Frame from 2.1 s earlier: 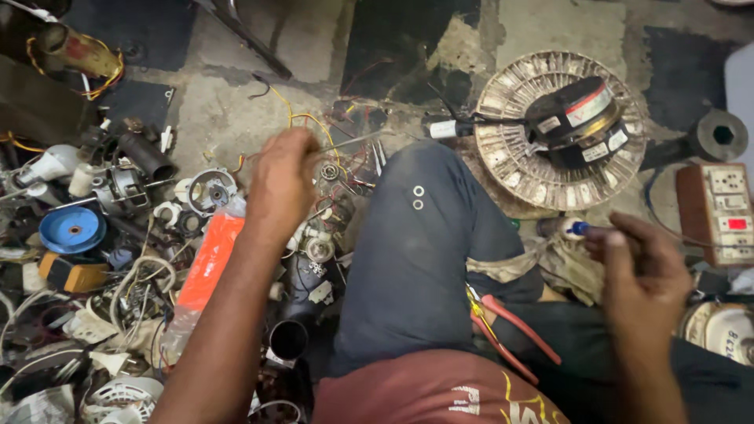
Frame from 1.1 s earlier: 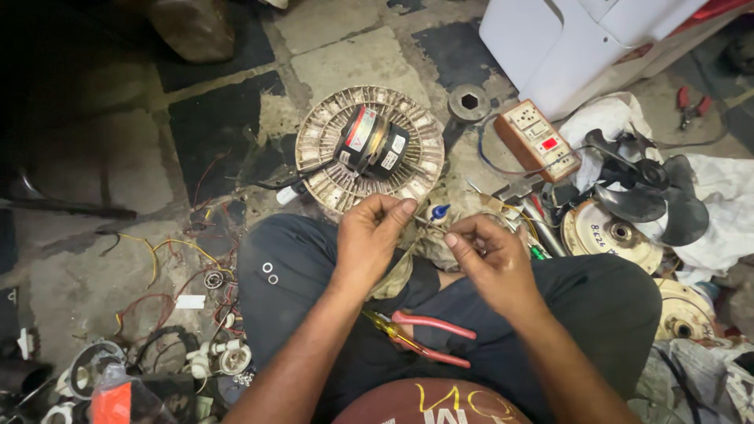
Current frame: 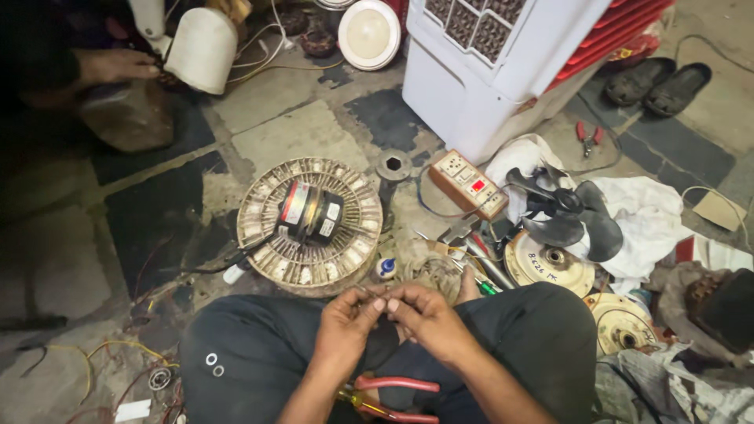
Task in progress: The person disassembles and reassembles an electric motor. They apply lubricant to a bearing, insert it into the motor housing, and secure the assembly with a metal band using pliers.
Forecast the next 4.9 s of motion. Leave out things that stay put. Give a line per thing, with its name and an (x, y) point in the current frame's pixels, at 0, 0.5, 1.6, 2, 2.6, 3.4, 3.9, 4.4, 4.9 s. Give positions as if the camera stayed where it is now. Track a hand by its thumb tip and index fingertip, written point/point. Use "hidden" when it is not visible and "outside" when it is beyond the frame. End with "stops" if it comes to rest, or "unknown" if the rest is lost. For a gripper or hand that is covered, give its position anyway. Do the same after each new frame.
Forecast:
black electric fan motor: (310, 213) (310, 213) (300, 194) (298, 191) (303, 188) (307, 182) (316, 185) stops
long thin metal bolt: (385, 298) (383, 290) (345, 183) (335, 170) (341, 170) hidden hidden hidden hidden
left hand: (381, 302)/(383, 296) (367, 278)/(367, 284) (266, 150)/(278, 157) (262, 147)/(276, 157) (268, 148)/(279, 153) (282, 147)/(286, 146) (289, 148)/(290, 142) (281, 146)/(286, 151) (280, 148)/(282, 155)
right hand: (391, 304)/(385, 306) (397, 297)/(391, 295) (354, 190)/(350, 186) (344, 177)/(341, 171) (339, 170)/(336, 168) (329, 156)/(332, 156) (348, 177)/(349, 180) (349, 173)/(346, 173) (341, 169)/(342, 167)

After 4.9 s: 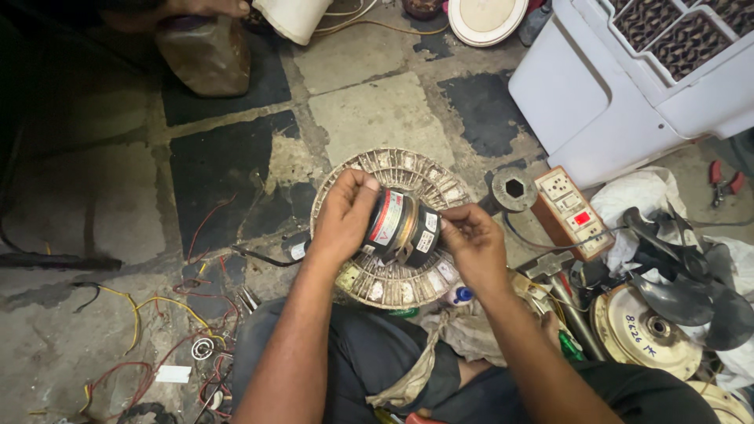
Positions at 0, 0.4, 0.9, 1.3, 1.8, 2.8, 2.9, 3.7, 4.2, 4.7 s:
black electric fan motor: (401, 228) (401, 227) (386, 212) (381, 225) (379, 221) (413, 253) (410, 250) (423, 244) (387, 213) (394, 209)
left hand: (376, 185)/(376, 191) (371, 184)/(371, 189) (333, 207)/(336, 212) (364, 274)/(340, 172) (374, 263)/(355, 197) (382, 291)/(402, 275) (375, 288)/(414, 283) (429, 287)/(403, 198) (408, 237)/(348, 182) (412, 238)/(357, 179)
right hand: (441, 222)/(442, 218) (441, 220)/(438, 215) (366, 270)/(423, 170) (390, 275)/(385, 161) (414, 256)/(372, 169) (463, 293)/(464, 258) (474, 308)/(472, 280) (494, 306)/(494, 305) (429, 240)/(433, 229) (421, 231)/(428, 220)

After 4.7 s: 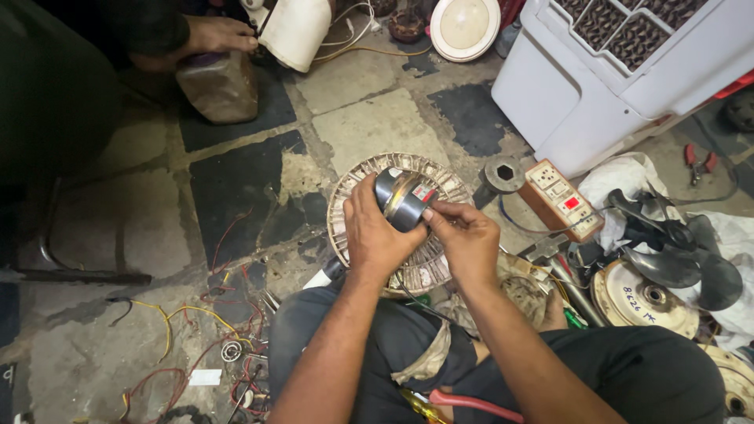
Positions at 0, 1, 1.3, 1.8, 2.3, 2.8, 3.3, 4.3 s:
right hand: (429, 216)/(435, 206) (441, 217)/(445, 210) (439, 212)/(438, 211) (445, 203)/(442, 202) (427, 228)/(441, 174) (432, 199)/(435, 175) (443, 225)/(437, 200) (448, 223)/(436, 212)

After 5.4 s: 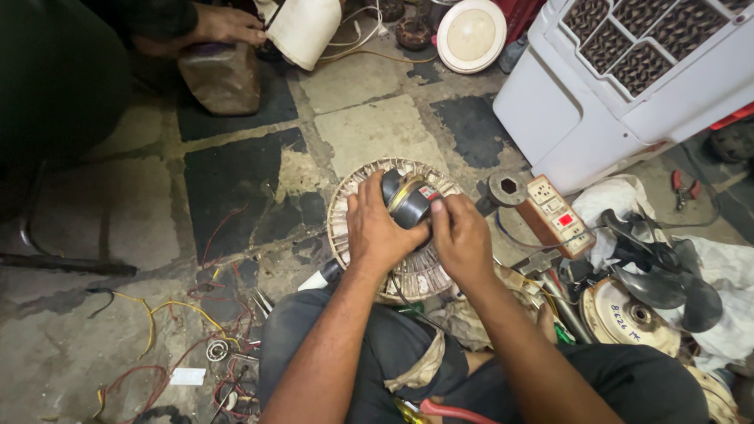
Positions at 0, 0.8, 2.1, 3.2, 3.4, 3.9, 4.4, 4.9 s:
black electric fan motor: (409, 198) (438, 188) (449, 211) stops
long thin metal bolt: hidden hidden (223, 343) (428, 336) (445, 344) (491, 311) (477, 315) (457, 315)
left hand: (426, 222)/(378, 171) (457, 227)/(415, 159) (195, 359)/(207, 342) (405, 305)/(387, 332) (427, 307)/(409, 333) (456, 312)/(453, 307) (501, 351)/(481, 343) (490, 337)/(482, 334)
right hand: (437, 202)/(442, 217) (482, 189)/(469, 203) (455, 284)/(445, 278) (454, 345)/(447, 342) (460, 352)/(456, 344) (496, 302)/(483, 304) (498, 318)/(478, 312) (498, 334)/(480, 328)

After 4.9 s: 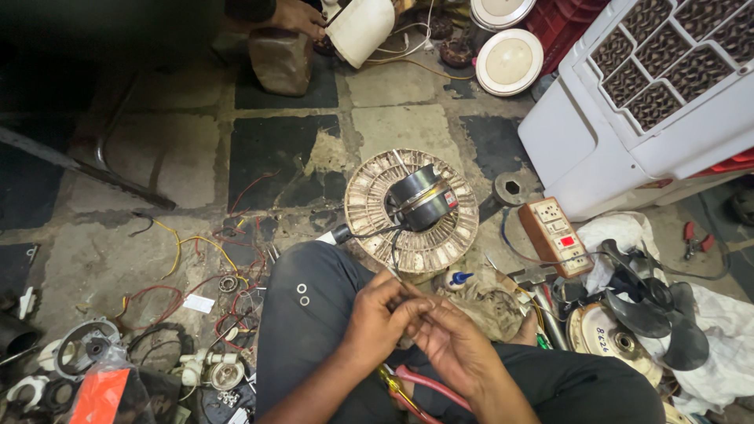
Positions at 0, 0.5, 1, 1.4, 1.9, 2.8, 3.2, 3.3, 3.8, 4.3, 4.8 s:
black electric fan motor: (421, 198) (421, 198) (421, 198) (424, 187) (299, 146) (332, 148) (334, 152) (334, 150) (351, 155) (359, 152) (369, 153)
long thin metal bolt: (398, 279) (408, 289) (473, 281) (492, 262) (455, 224) (391, 163) (386, 162) (390, 162) (395, 169) (405, 170) (411, 175)
left hand: (420, 300)/(415, 298) (420, 302)/(424, 295) (367, 217)/(377, 215) (434, 214)/(398, 175) (290, 149)/(333, 140) (308, 162)/(370, 157) (316, 155)/(369, 164) (309, 160)/(374, 160) (338, 151)/(382, 168) (331, 145)/(384, 166) (327, 146)/(393, 162)
right hand: (431, 304)/(418, 297) (430, 298)/(420, 297) (473, 273)/(465, 264) (489, 276)/(489, 259) (465, 242)/(465, 236) (408, 169)/(408, 163) (404, 169)/(404, 162) (407, 170)/(407, 163) (407, 174)/(407, 168) (411, 177)/(410, 171) (421, 179)/(417, 174)

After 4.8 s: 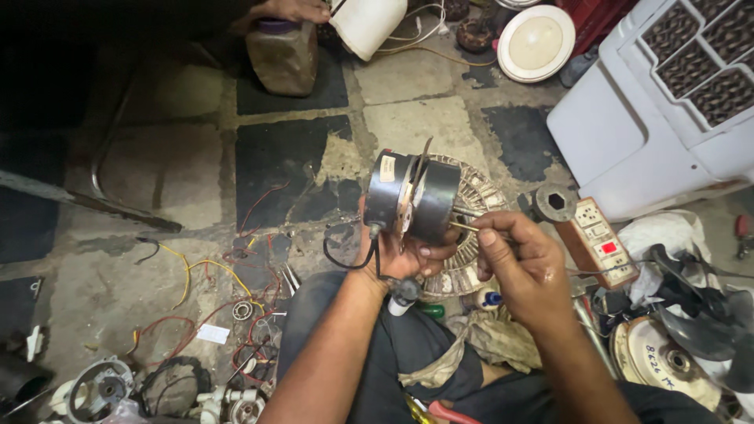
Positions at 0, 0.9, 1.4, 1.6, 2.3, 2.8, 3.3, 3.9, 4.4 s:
black electric fan motor: (412, 197) (454, 206) (456, 211) (451, 208) (493, 237) stops
left hand: (363, 190)/(442, 207) (404, 186)/(460, 215) (430, 210)/(436, 183) (443, 206)/(418, 199) (512, 227)/(450, 219) outside/(549, 407) (464, 263)/(429, 229) (489, 266)/(445, 226) (499, 271)/(448, 228)
right hand: (484, 236)/(476, 227) (496, 246)/(492, 251) (509, 232)/(470, 214) (508, 222)/(451, 216) (537, 316)/(511, 318) (524, 358)/(505, 356) (517, 360)/(506, 343) (540, 304)/(531, 297) (536, 289)/(522, 288)

